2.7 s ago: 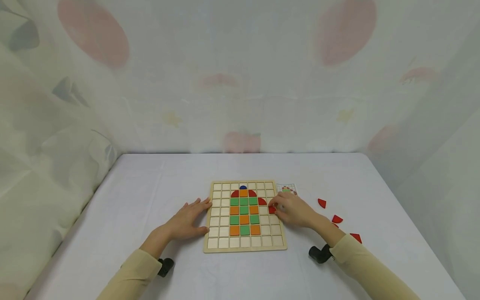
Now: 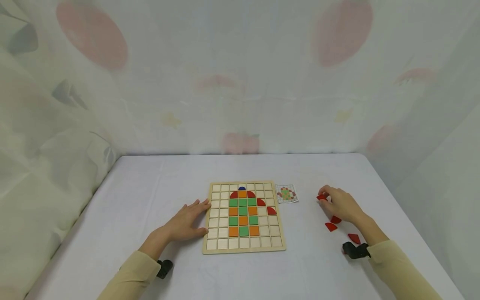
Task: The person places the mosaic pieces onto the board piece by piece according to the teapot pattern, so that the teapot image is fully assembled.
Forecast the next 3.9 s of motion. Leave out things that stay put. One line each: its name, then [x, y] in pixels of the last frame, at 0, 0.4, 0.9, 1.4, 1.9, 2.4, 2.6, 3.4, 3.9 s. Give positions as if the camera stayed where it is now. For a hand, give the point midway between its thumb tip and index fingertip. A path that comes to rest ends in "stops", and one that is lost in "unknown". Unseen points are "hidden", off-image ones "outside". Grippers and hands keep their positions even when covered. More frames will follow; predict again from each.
red quarter-circle mosaic piece: [322, 197] [314, 198] [301, 203] [286, 211] [275, 219] stops
right hand: [316, 200] [309, 200] [295, 205] [280, 214] [268, 221] stops

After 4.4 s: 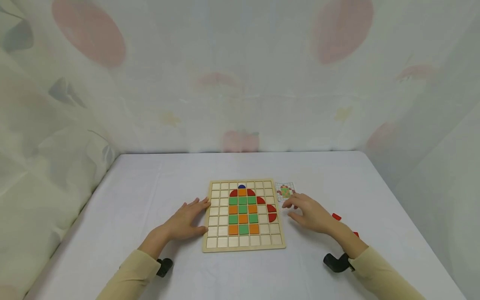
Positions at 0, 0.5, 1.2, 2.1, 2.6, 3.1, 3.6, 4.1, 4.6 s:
red quarter-circle mosaic piece: [336, 217] [336, 217] [336, 217] [336, 217] [334, 214] [319, 212] [299, 211] [279, 216] [267, 226]

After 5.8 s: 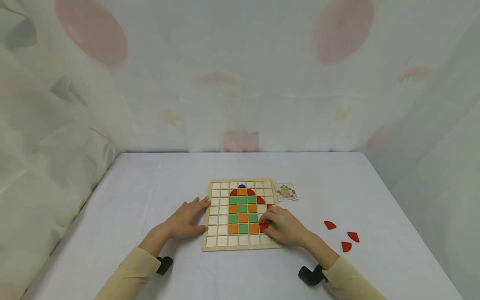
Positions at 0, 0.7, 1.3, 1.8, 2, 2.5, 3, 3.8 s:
red quarter-circle mosaic piece: [330, 224] [330, 224] [330, 224] [330, 224] [330, 225] [330, 224] [325, 217] [283, 208]
right hand: [258, 229] [289, 219] [321, 218] [325, 226] [325, 228] [324, 227] [318, 220] [279, 212]

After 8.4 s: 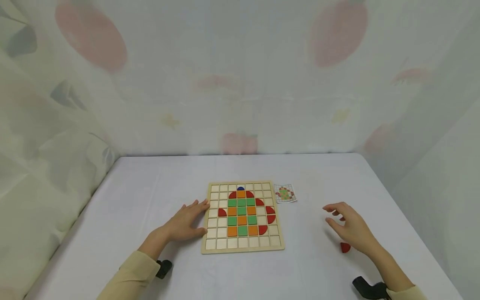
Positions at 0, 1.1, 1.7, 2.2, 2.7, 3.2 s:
red quarter-circle mosaic piece: hidden [352, 236] [352, 233] [344, 226] [318, 215] [287, 208]
right hand: [322, 216] [347, 239] [348, 237] [340, 230] [314, 219] [283, 212]

